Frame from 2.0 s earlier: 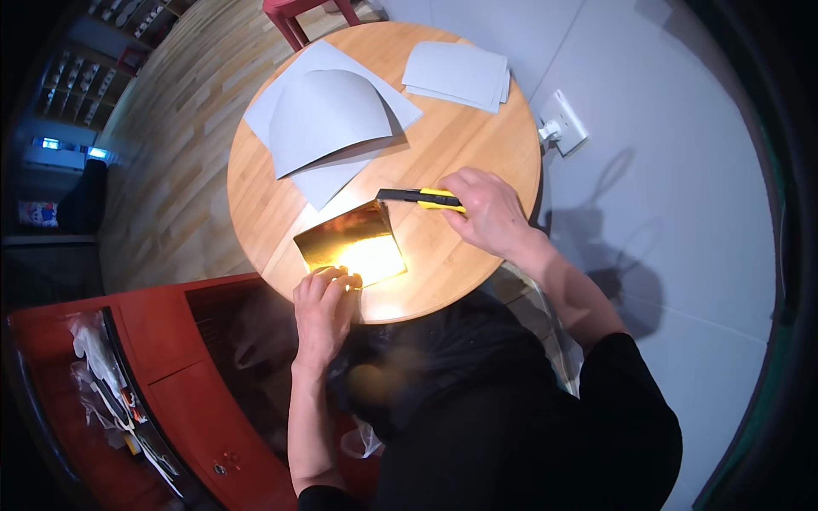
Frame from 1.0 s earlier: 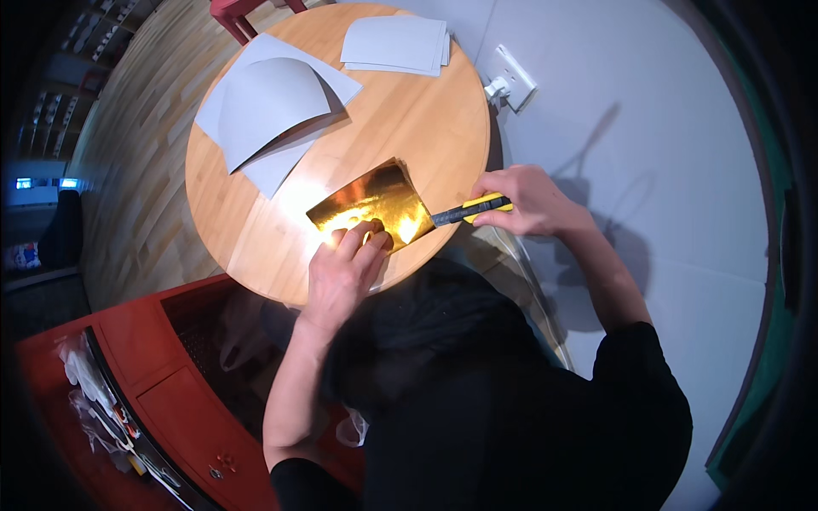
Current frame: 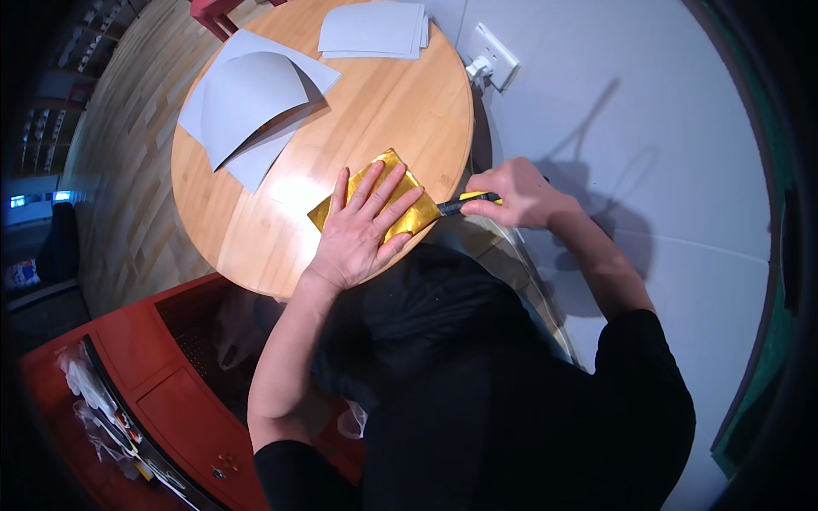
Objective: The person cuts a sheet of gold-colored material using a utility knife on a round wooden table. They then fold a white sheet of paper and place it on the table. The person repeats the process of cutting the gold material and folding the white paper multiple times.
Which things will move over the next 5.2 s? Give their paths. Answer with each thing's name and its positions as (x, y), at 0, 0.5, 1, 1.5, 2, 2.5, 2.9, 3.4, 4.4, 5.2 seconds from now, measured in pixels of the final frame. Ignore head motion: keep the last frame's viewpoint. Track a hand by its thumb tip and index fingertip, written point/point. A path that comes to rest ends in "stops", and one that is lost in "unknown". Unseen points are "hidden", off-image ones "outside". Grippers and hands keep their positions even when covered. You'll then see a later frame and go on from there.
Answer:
yellow and black utility knife: (476, 199) (479, 206) (484, 206) (485, 221) (456, 235) (453, 253) (442, 273) (493, 261) (430, 264) (444, 298)
gold foil paper with white back: (377, 207) (381, 209) (387, 212) (389, 214) (388, 212) (390, 213) (389, 213) (387, 212) (387, 212) (395, 211)
right hand: (470, 212)/(478, 200) (470, 217)/(478, 205) (479, 219)/(484, 208) (475, 231)/(483, 223) (448, 244)/(457, 231) (444, 262)/(452, 247) (435, 283)/(443, 266) (485, 266)/(489, 257) (422, 270)/(429, 258) (445, 296)/(449, 281)

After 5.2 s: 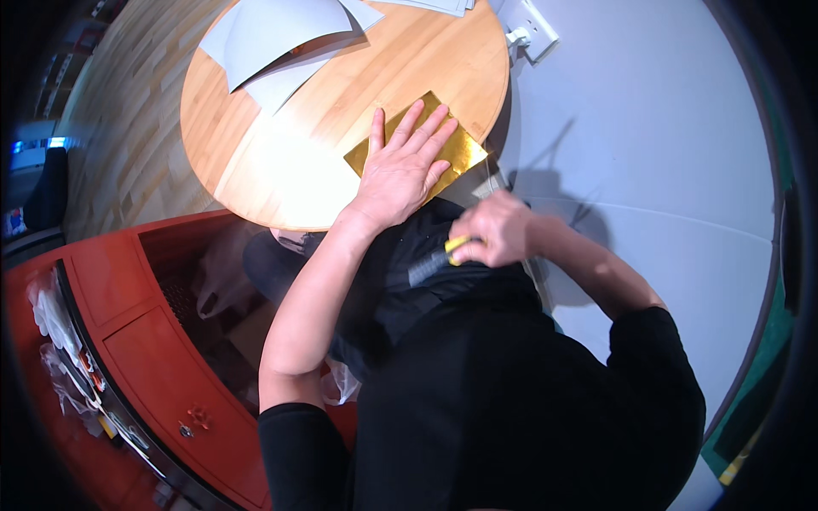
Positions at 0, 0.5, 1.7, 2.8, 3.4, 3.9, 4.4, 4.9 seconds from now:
yellow and black utility knife: (458, 248) (460, 64) (456, 70) stops
left hand: (445, 162)/(454, 121) (435, 196)/(443, 133) (439, 198)/(439, 135) (442, 180)/(430, 142) (435, 172)/(424, 145) (439, 178)/(430, 146) (437, 176)/(429, 145) (442, 189)/(432, 138)
right hand: (457, 248)/(461, 235) (451, 73)/(458, 57) (477, 150)/(468, 160) (458, 147)/(456, 167) (461, 152)/(453, 169) (451, 156)/(449, 166) (457, 164)/(456, 168) (446, 168)/(445, 163)

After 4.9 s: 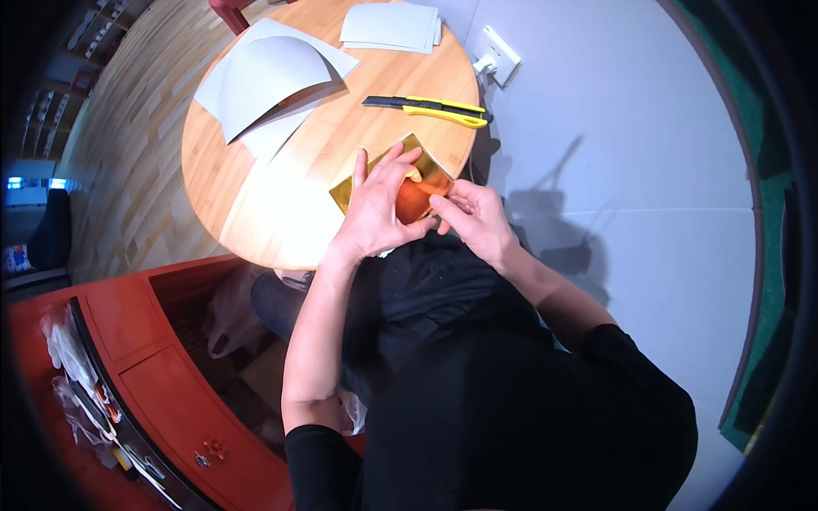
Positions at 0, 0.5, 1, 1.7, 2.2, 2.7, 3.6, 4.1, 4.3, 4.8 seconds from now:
gold foil paper with white back: (394, 192) (413, 155) (394, 187) (402, 200) (398, 238) (364, 227) (400, 3) (391, 21) stops
larger gold foil paper with white back: (272, 80) (272, 80) (272, 80) (272, 80) (272, 80) (272, 80) (272, 80) (264, 86) (283, 63) (334, 189)
left hand: (429, 220)/(414, 174) (419, 186)/(407, 157) (371, 194)/(361, 175) (376, 200)/(360, 188) (335, 260)/(362, 260) (332, 260)/(320, 245) (307, 133)/(311, 134) (284, 84)/(295, 84) (277, 92)/(282, 90) (347, 222)/(315, 211)
right hand: (430, 201)/(429, 195) (434, 175)/(432, 173) (417, 224)/(434, 210) (443, 190)/(446, 204) (441, 225)/(441, 230) (413, 220)/(416, 212) (441, 15)/(441, 14) (404, 63)/(407, 54) (401, 48)/(377, 70) (371, 163)/(369, 144)

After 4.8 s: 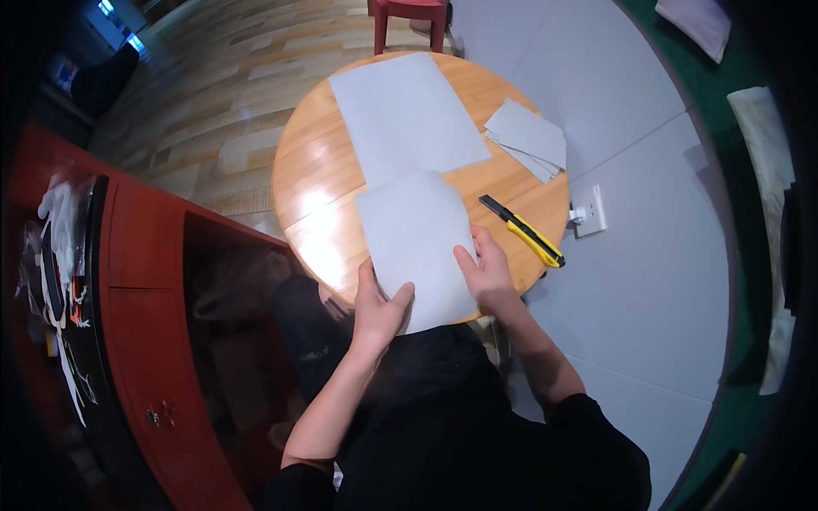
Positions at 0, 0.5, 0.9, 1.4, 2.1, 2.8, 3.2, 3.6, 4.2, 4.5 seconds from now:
larger gold foil paper with white back: (417, 252) (421, 278) (421, 282) (438, 227) (420, 277) (420, 289) (416, 298) (420, 292) (434, 213) (398, 236)
left hand: (410, 285)/(383, 256) (389, 266)/(368, 238) (386, 267)/(368, 245) (391, 250)/(373, 238) (384, 232)/(383, 200) (334, 283)/(360, 268) (371, 302)/(368, 280) (369, 280)/(373, 274) (386, 249)/(386, 230) (396, 246)/(401, 238)
right hand: (456, 248)/(459, 229) (453, 266)/(456, 261) (453, 293)/(454, 269) (469, 248)/(479, 220) (461, 279)/(449, 259) (478, 290)/(469, 263) (472, 296)/(462, 270) (471, 296)/(471, 280) (466, 248)/(465, 239) (447, 263)/(428, 234)

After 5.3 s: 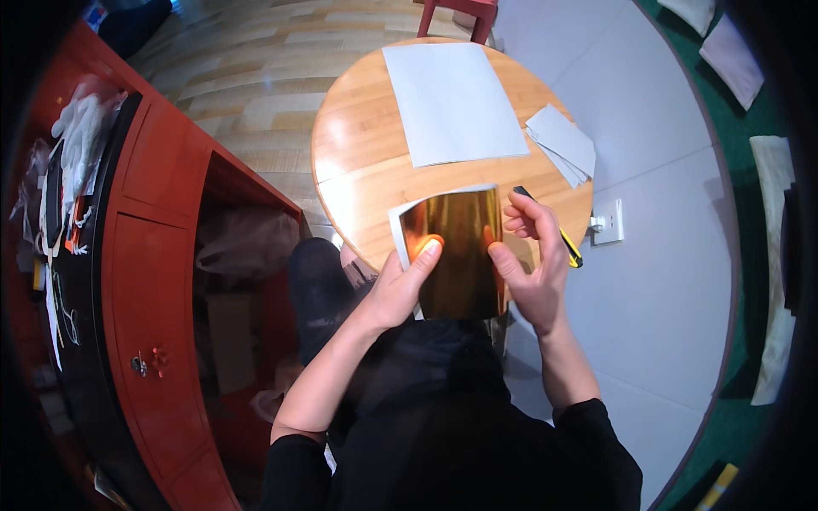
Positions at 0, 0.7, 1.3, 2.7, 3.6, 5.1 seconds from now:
larger gold foil paper with white back: (454, 252) (468, 278) (443, 316) (438, 313) (470, 265) (463, 242)
left hand: (436, 242)/(453, 239) (437, 245)/(437, 230) (426, 285)/(425, 277) (398, 300)/(400, 286) (429, 241)/(425, 236) (448, 244)/(475, 222)
right hand: (487, 251)/(505, 215) (472, 255)/(476, 245) (446, 279)/(433, 262) (487, 254)/(487, 256) (509, 224)/(511, 225) (497, 196)/(500, 198)

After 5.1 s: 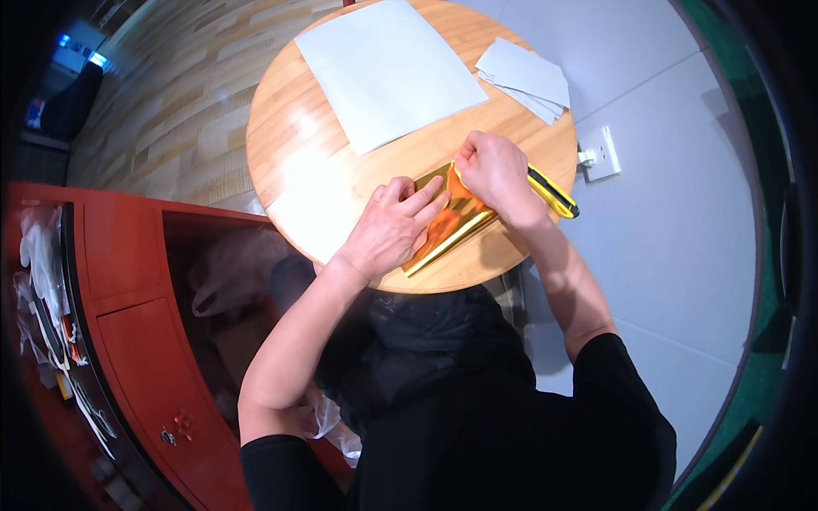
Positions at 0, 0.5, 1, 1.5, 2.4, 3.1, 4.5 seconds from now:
yellow and black utility knife: (542, 184) (542, 184) (542, 184) (542, 184) (542, 184) (542, 184) (535, 215)
larger gold foil paper with white back: (438, 220) (442, 215) (441, 216) (446, 205) (447, 208) (447, 208) (434, 226)
left hand: (422, 226)/(445, 194) (424, 227)/(445, 194) (433, 263)/(443, 194) (451, 237)/(442, 180) (432, 273)/(443, 184) (425, 274)/(445, 187) (385, 276)/(440, 236)
right hand: (463, 158)/(467, 159) (441, 289)/(429, 247) (444, 294)/(439, 240) (474, 230)/(478, 200) (456, 238)/(486, 199) (494, 210)/(501, 200) (534, 238)/(537, 214)

